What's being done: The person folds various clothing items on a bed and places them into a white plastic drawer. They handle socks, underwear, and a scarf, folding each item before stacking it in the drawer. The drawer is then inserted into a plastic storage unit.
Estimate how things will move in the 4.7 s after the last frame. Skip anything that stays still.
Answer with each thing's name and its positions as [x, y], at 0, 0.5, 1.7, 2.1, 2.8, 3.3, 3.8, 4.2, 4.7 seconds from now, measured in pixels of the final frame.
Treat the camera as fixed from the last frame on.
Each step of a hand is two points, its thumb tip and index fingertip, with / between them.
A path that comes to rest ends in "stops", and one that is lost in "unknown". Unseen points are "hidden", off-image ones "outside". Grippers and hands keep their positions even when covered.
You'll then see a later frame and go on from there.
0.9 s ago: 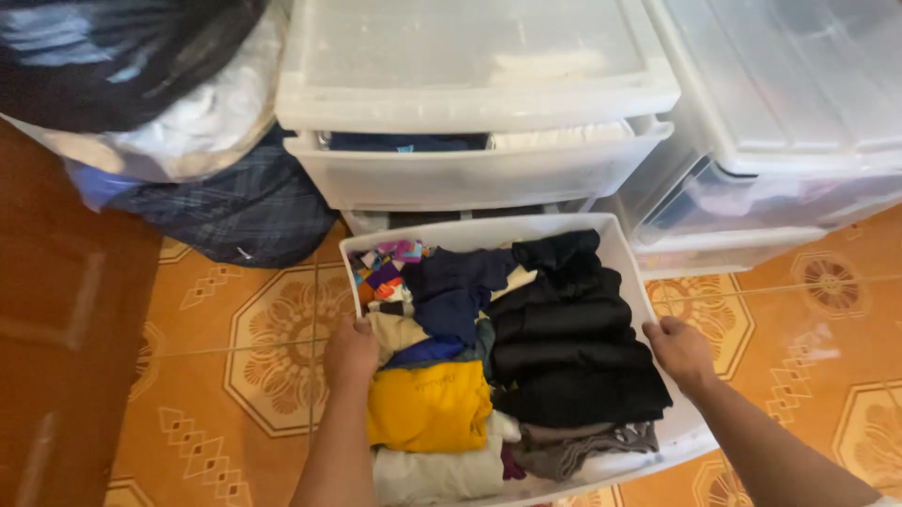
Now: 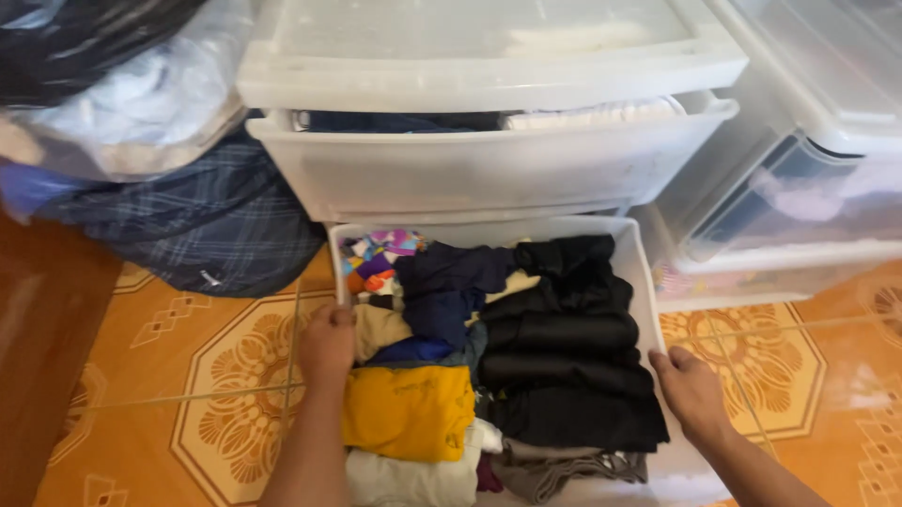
white plastic drawer filled with yellow, black and other folded clothes: [500, 366] [499, 354] [495, 326] [500, 342] [499, 302] [487, 250] [446, 254] [442, 248] [521, 238]
left hand: [342, 313]/[349, 316] [344, 286]/[349, 301] [346, 263]/[351, 272] [344, 284]/[344, 289] [476, 317]/[451, 288] [448, 263]/[452, 247] [435, 275]/[416, 242] [440, 279]/[408, 240] [536, 159]/[518, 163]
right hand: [658, 350]/[671, 380] [655, 312]/[663, 339] [653, 311]/[658, 336] [660, 276]/[669, 285] [539, 369]/[550, 362] [525, 266]/[537, 254] [515, 265]/[537, 230] [522, 272]/[524, 249] unknown

